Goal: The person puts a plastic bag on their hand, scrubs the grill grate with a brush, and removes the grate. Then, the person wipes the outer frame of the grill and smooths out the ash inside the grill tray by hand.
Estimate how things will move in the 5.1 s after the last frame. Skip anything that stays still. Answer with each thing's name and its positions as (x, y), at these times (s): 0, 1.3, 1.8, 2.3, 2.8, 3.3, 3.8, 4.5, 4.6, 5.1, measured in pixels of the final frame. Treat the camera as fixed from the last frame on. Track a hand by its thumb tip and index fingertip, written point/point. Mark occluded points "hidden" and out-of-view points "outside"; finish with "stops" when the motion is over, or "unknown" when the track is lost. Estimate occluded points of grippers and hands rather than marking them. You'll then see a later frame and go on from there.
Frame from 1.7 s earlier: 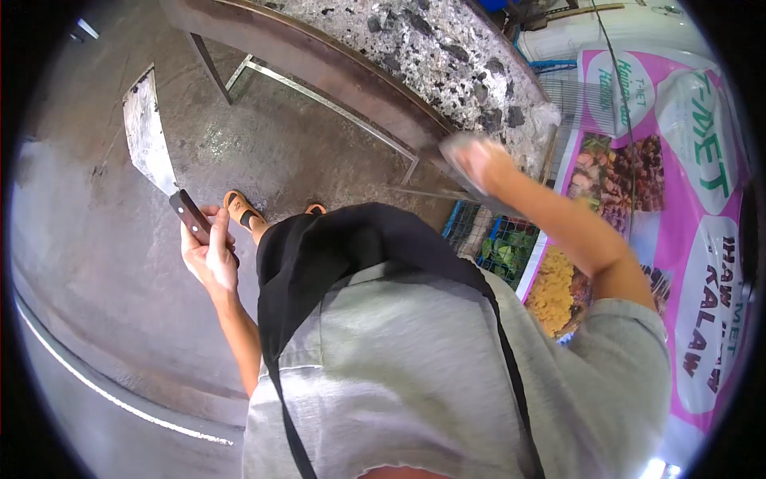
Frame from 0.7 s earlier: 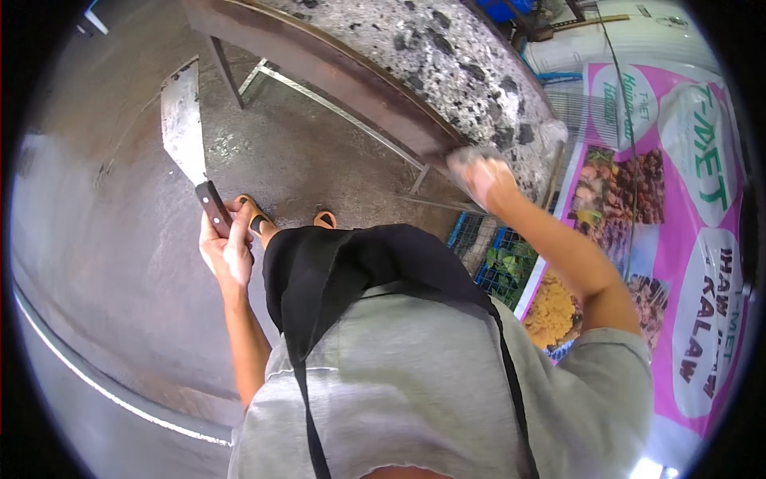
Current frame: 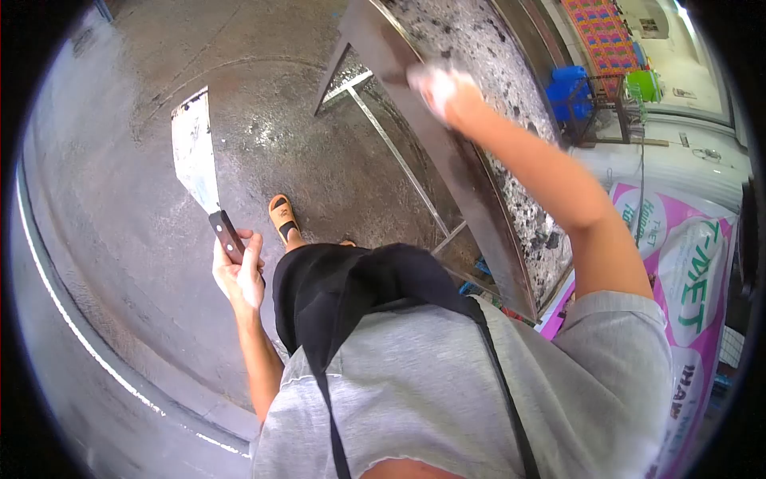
metal spatula with wooden handle: (206, 186) (214, 207) (212, 116) outside (227, 25) (186, 8) (147, 48) (110, 112) (106, 119) (86, 141)
dark wire brush: (405, 79) (355, 163) (252, 156) (261, 9) (225, 70) (181, 52) (146, 89) (121, 147) (118, 154) (102, 163)
ash-filled metal grill on legs: (479, 132) (479, 132) (479, 132) (479, 132) (479, 132) (479, 132) (387, 194) (419, 230) (417, 231) (408, 236)
left hand: (256, 234)/(247, 235) (270, 239)/(257, 222) (229, 156)/(228, 147) (254, 11)/(256, 16) (218, 64)/(234, 54) (181, 41)/(179, 39) (143, 82)/(138, 71) (120, 143)/(116, 137) (115, 149)/(111, 143) (96, 163)/(94, 162)
right hand: (426, 95)/(425, 94) (385, 193)/(365, 201) (267, 178)/(238, 186) (257, 25)/(242, 25) (250, 111)/(244, 98) (268, 163)/(278, 158) (303, 164)/(312, 165) (334, 163)/(338, 171) (327, 163)/(332, 174) (304, 185)/(310, 195)

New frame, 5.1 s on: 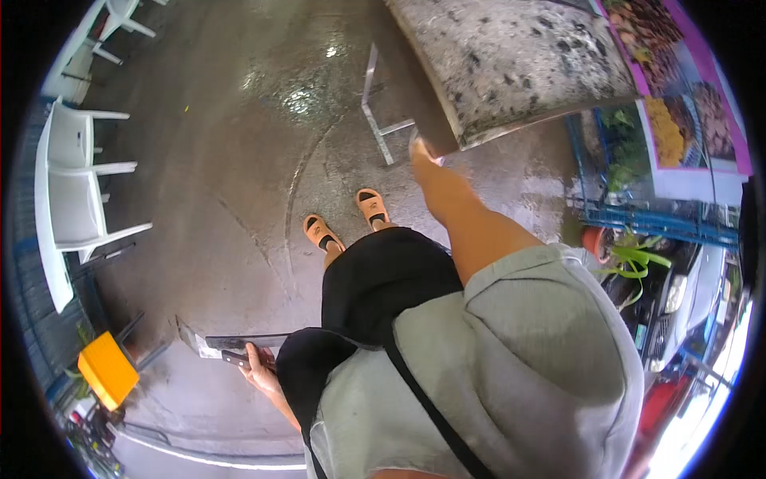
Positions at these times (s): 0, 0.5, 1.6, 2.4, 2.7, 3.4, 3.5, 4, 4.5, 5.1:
metal spatula with wooden handle: (211, 350) (189, 325) hidden hidden hidden (525, 294) (528, 300) (516, 309) (479, 383) (308, 377)
dark wire brush: (249, 341) (232, 325) hidden (411, 315) (512, 301) (525, 278) (527, 280) (519, 279) (490, 346) (336, 339)
ash-filled metal grill on legs: (509, 66) (473, 88) (513, 62) (513, 62) (517, 79) (525, 83) (529, 90) (517, 97) (507, 90) (507, 90)
left hand: (244, 349)/(241, 352) (221, 330)/(223, 333) (401, 213)/(400, 217) (406, 319)/(414, 317) (509, 312)/(522, 311) (526, 288)/(532, 291) (528, 288)/(533, 290) (521, 288)/(517, 293) (493, 352)/(485, 360) (335, 349)/(329, 354)
right hand: (410, 132)/(422, 136) (392, 190)/(398, 188) (601, 266)/(607, 256) (603, 138)/(582, 112) (596, 115)/(575, 98) (598, 131)/(592, 114) (601, 144)/(597, 128) (597, 153)/(595, 144) (525, 197)/(519, 191) (395, 277)/(375, 274)

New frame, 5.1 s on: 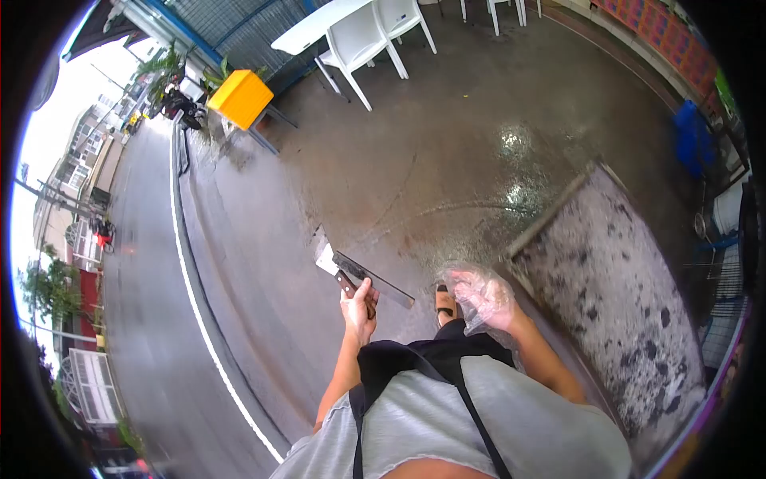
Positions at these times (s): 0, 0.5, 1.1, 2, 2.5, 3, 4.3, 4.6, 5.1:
metal spatula with wooden handle: (332, 265) (376, 85) (512, 30) (677, 104) (712, 163) (726, 257) (728, 345) (728, 346) hidden
dark wire brush: (373, 279) (402, 108) (515, 52) (681, 122) (710, 159) (713, 290) (725, 342) (723, 337) (718, 330)
left hand: (366, 280)/(356, 278) (400, 107)/(392, 107) (515, 50)/(513, 48) (656, 91)/(657, 93) (695, 141)/(697, 148) (721, 223)/(720, 246) unknown
right hand: (459, 289)/(452, 278) (465, 125)/(465, 120) (520, 72)/(524, 78) (666, 111)/(661, 118) (694, 139)/(699, 153) (708, 266)/(701, 278) (731, 322)/(718, 322) (728, 323)/(716, 325) (721, 303)/(715, 312)

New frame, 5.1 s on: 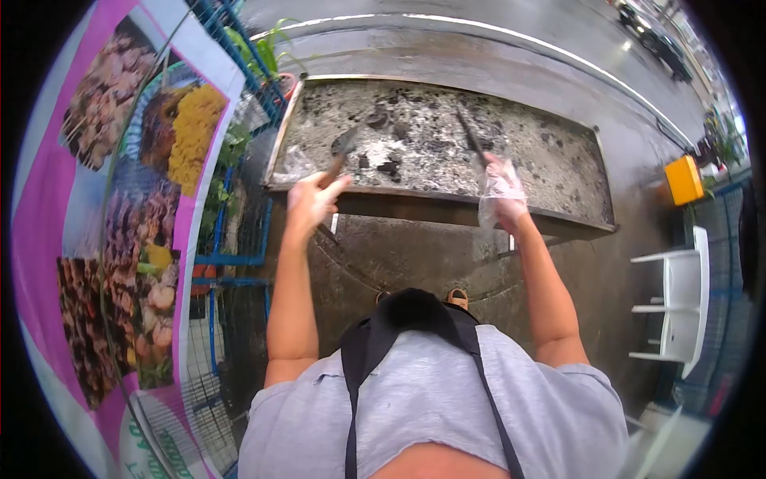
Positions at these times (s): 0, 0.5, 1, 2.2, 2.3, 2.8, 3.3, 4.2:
metal spatula with wooden handle: (343, 148) (292, 170) (290, 175) hidden hidden hidden hidden hidden
dark wire brush: (473, 138) (442, 169) (351, 183) (226, 300) (219, 296) (209, 295) hidden hidden
left hand: (348, 179)/(337, 186) (285, 176)/(295, 194) (256, 196)/(270, 208) (310, 372)/(314, 372) (309, 362)/(313, 361) (308, 347)/(309, 348) (305, 344)/(305, 346) (227, 353)/(215, 356)
right hand: (491, 166)/(483, 161) (457, 191)/(448, 183) (373, 219)/(372, 198) (231, 302)/(231, 300) (225, 299)/(224, 297) (212, 294)/(212, 296) (202, 253)/(197, 249) (201, 318)/(202, 326)

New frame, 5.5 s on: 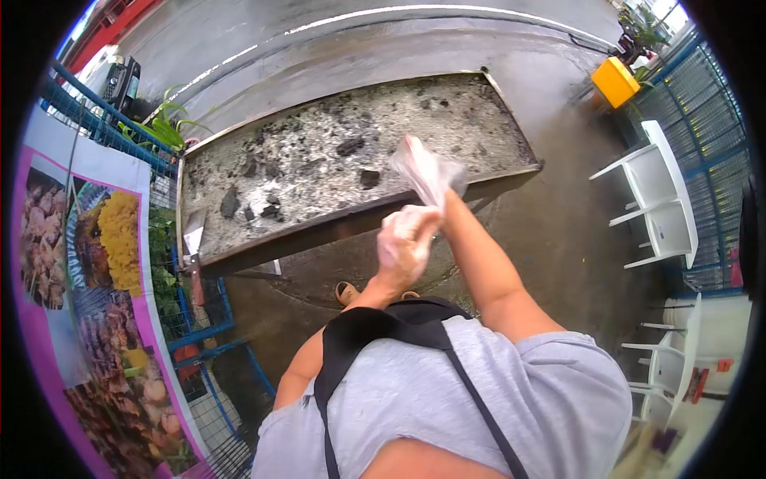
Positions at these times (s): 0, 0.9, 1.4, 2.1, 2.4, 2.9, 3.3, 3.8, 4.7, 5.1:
left hand: (437, 224)/(435, 217) (210, 296)/(201, 290) (210, 280)/(202, 274) (230, 276)/(221, 270) (231, 272)/(222, 264) (239, 276)/(230, 269) (255, 269)/(245, 261) (251, 291)/(243, 285) (260, 289)/(253, 283) (266, 278)/(260, 272)
right hand: (406, 142)/(404, 149) (295, 125)/(297, 124) (245, 173)/(240, 158) (218, 204)/(221, 203) (228, 208)/(215, 195) (422, 111)/(430, 98) (374, 159)/(363, 149) (256, 178)/(250, 181) (284, 185)/(276, 184) (433, 103)/(432, 100)

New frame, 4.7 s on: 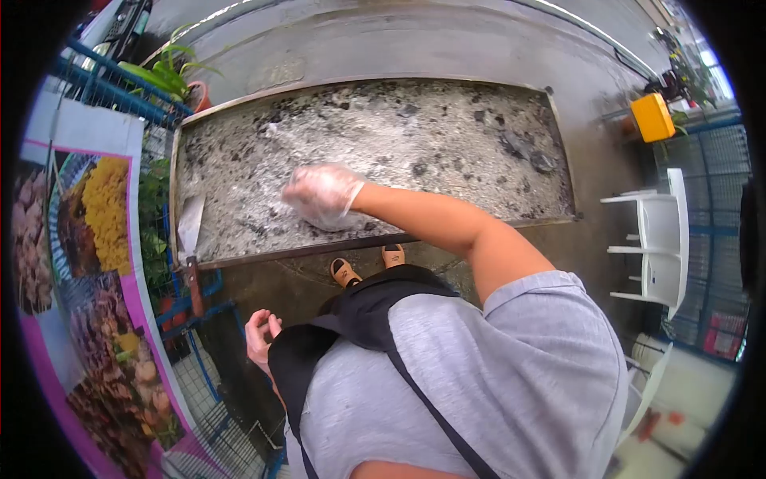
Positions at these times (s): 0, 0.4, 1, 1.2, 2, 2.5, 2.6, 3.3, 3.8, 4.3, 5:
left hand: (271, 317)/(263, 310) (279, 309)/(272, 302) (297, 337)/(290, 334) unknown
right hand: (305, 203)/(296, 199) (493, 123)/(491, 117) (346, 107)/(344, 102) (340, 102)/(350, 104) (471, 95)/(473, 94) (282, 121)/(284, 117) (265, 123)/(269, 118) (406, 114)/(399, 117) (371, 153)/(367, 150) (485, 113)/(483, 108) (323, 230)/(309, 223)

